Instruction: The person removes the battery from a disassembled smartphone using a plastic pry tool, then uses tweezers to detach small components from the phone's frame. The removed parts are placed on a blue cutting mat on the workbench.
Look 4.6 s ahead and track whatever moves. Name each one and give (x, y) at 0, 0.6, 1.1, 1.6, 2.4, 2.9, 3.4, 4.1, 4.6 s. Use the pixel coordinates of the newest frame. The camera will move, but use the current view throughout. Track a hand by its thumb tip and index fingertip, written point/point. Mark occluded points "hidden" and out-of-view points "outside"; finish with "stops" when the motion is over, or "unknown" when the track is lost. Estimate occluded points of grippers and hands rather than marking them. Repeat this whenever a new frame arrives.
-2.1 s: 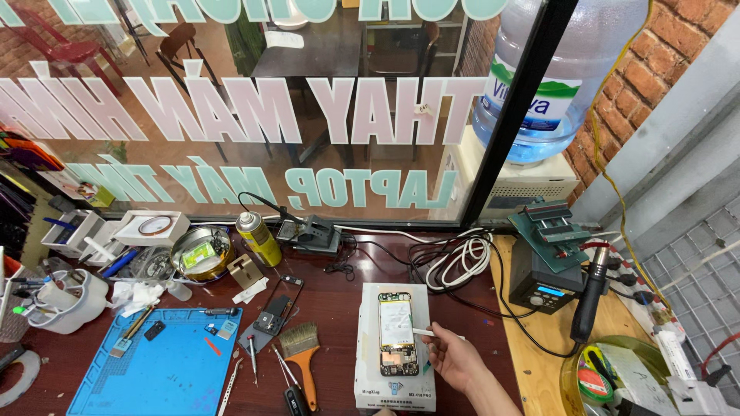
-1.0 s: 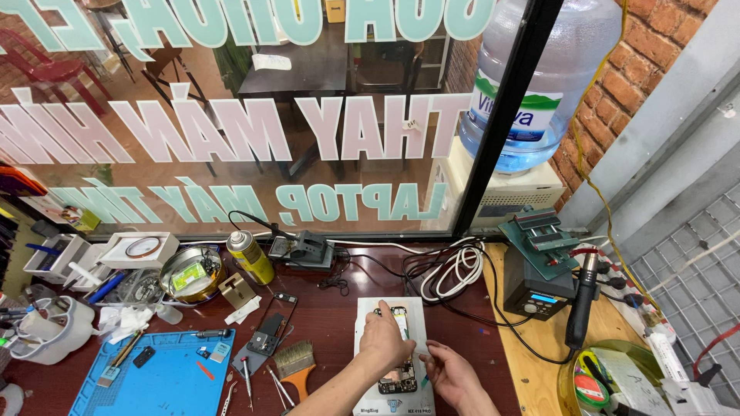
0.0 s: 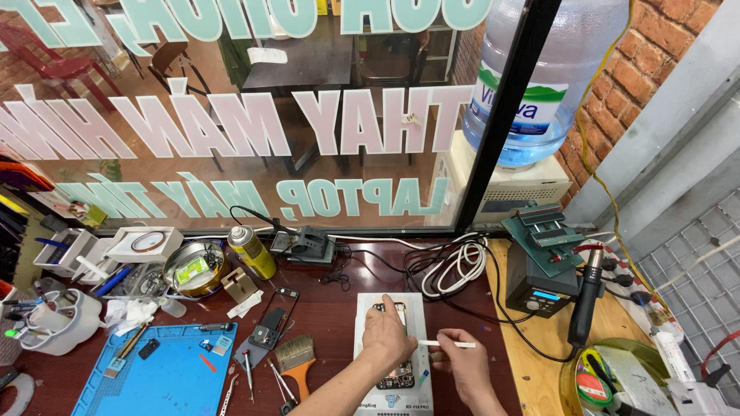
white plastic pry tool: (446, 343) (431, 325) (416, 330) (413, 328) (442, 319) hidden hidden hidden hidden
left hand: (414, 343)/(379, 294) (411, 344)/(374, 296) (415, 345)/(374, 299) (413, 336)/(374, 297) (411, 344)/(374, 299) (378, 341)/(372, 334) (381, 349)/(376, 331) (385, 344)/(367, 312) (382, 343)/(364, 311)
right hand: (440, 335)/(437, 333) (425, 318)/(420, 321) (423, 321)/(420, 317) (422, 319)/(416, 317) (442, 307)/(431, 316) (409, 333)/(416, 336) (423, 333)/(424, 339) (435, 401)/(430, 399) (448, 382)/(447, 382)

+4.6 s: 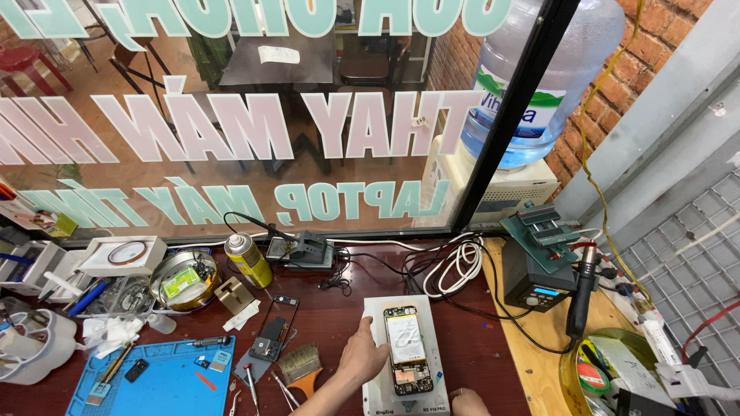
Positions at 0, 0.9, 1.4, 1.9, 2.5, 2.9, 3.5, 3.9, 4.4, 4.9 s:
opened smartphone frame: (407, 350) (407, 350) (407, 351) (411, 348) (406, 344) (408, 345) (406, 344) (407, 343) (394, 339) (384, 333)
white phone battery with yellow edges: (406, 339) (406, 339) (405, 340) (408, 338) (402, 335) (401, 337) (400, 336) (401, 333) (393, 329) (382, 322)
left hand: (386, 347)/(365, 316) (408, 342)/(385, 326) (398, 338)/(381, 334) (393, 339)/(381, 339) (393, 334)/(396, 333) (389, 338)/(382, 332) (384, 337)/(373, 333) (383, 351)/(371, 331) (363, 299)/(384, 332) (376, 322)/(396, 315)
right hand: (448, 381)/(447, 380) (427, 343)/(428, 346) (421, 322)/(420, 324) (419, 310)/(419, 316) (413, 317)/(419, 315) (416, 330)/(419, 329) (414, 326)/(418, 325) (418, 323)/(421, 327) (414, 326)/(410, 319) (404, 338)/(395, 306)

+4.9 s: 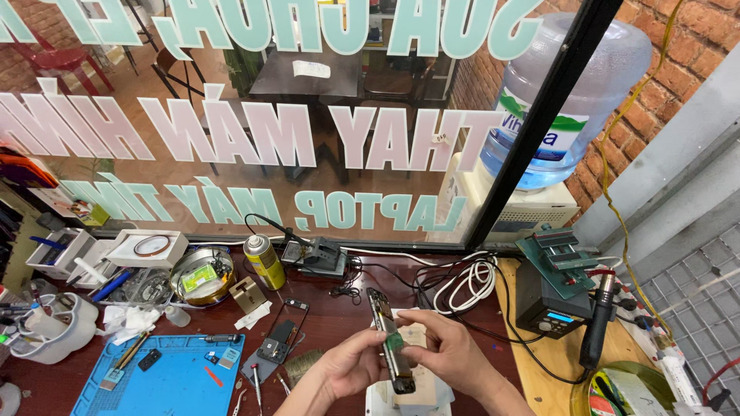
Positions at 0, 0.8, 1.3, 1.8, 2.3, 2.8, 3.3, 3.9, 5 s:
opened smartphone frame: (391, 341) (374, 326) (372, 338) (384, 338) (382, 337) (396, 347) (396, 343) (401, 348) (372, 341)
white phone battery with yellow edges: (390, 330) hidden hidden (382, 328) (390, 332) (398, 337) (397, 334) (405, 340) (406, 335)
left hand: (383, 332)/(403, 327) (381, 332)/(370, 303) (381, 338)/(380, 320) (388, 342)/(383, 307) (394, 335)/(381, 306) (397, 330)/(411, 334) (397, 326)/(408, 325) (400, 331)/(414, 336) (358, 323)/(392, 322)
right hand: (410, 351)/(403, 317) (393, 356)/(391, 338) (393, 354)/(394, 336) (396, 357)/(394, 336) (390, 353)/(398, 350) (408, 345)/(415, 360) (404, 344)/(408, 360) (416, 341)/(423, 357) (426, 318)/(410, 319)

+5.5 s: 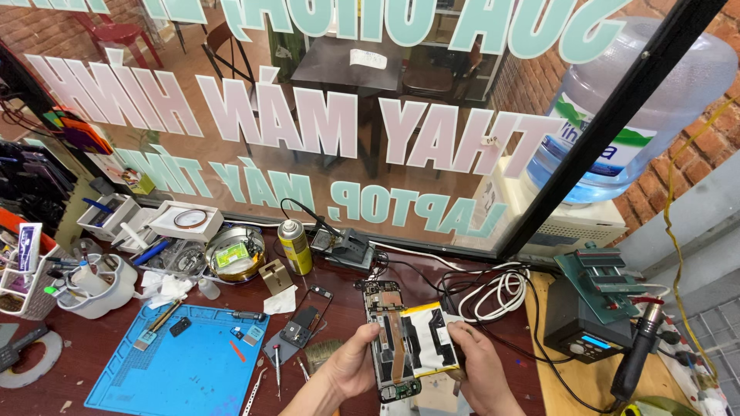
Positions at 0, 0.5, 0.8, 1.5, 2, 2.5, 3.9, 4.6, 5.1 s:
opened smartphone frame: (390, 341) (379, 338) (370, 338) (342, 337) (308, 355) (282, 335) (256, 313) (221, 327) (230, 334)
white phone battery with yellow edges: (429, 340) (416, 342) (403, 347) (361, 348) (322, 369) (282, 352) hidden (311, 345) (344, 348)
left hand: (376, 323)/(410, 324) (371, 317)/(400, 321) (360, 316)/(388, 323) (336, 313)/(362, 323) (293, 335)/(324, 338) (250, 302)/(303, 312) (227, 278)/(277, 296) (201, 296)/(236, 310) (208, 307)/(244, 316)
right hand: (453, 326)/(441, 330) (433, 337)/(422, 336) (420, 343)/(408, 344) (377, 355)/(376, 342) (338, 371)/(338, 356) (301, 364)/(297, 346) (280, 352)/(276, 341) (324, 338)/(325, 336) (356, 338)/(356, 339)

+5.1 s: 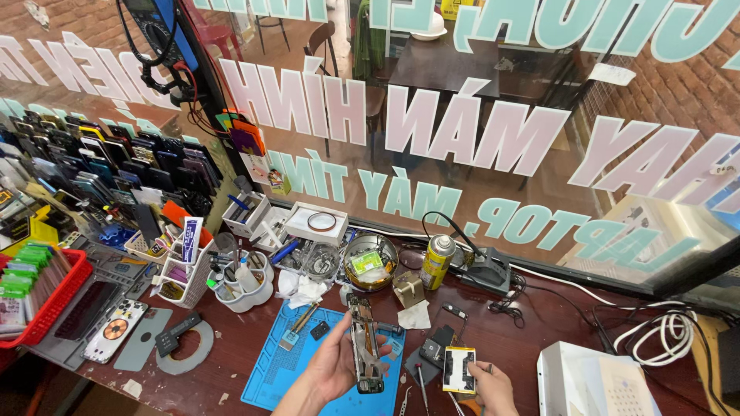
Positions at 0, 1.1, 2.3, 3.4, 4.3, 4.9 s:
opened smartphone frame: (365, 344) (409, 325) (401, 327) (397, 339) (384, 314) (361, 316)
white phone battery with yellow edges: (459, 370) (493, 372) stops
clear plastic film: hidden hidden hidden hidden (388, 358) (415, 358)
left hand: (345, 314)/(376, 327) (409, 364)/(390, 312) (417, 365)/(386, 312) (385, 306)/(417, 327) (360, 277)/(399, 293) (341, 278)/(385, 297)
right hand: (469, 360)/(466, 360) (504, 362)/(495, 362) (430, 335)/(433, 325) (399, 351)/(402, 352) (395, 381)/(404, 382) (432, 363)/(446, 332)

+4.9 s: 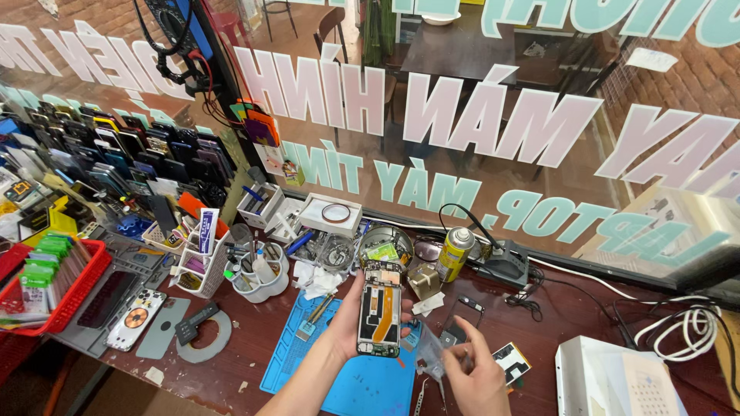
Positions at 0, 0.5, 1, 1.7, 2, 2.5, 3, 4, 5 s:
opened smartphone frame: (380, 310) (382, 332) (356, 367) (361, 374) (359, 367) stops
clear plastic film: (430, 350) (436, 334) (441, 354) (442, 353) (426, 353) (436, 361) (306, 338) hidden hidden
left hand: (357, 270)/(401, 289) (359, 289)/(405, 323) (356, 359)/(365, 350) (374, 352)/(353, 342) (400, 335)/(412, 334) (433, 363)/(431, 360) (305, 339)/(303, 335) (351, 335)/(348, 334) (436, 352)/(423, 336)
right hand: (448, 355)/(462, 325) (456, 337)/(451, 326) (461, 352)/(456, 346) (458, 367)/(455, 361) (441, 365)/(437, 356) (439, 354)/(436, 358) (428, 357)/(419, 362) (450, 396)/(454, 393) outside/(485, 411)

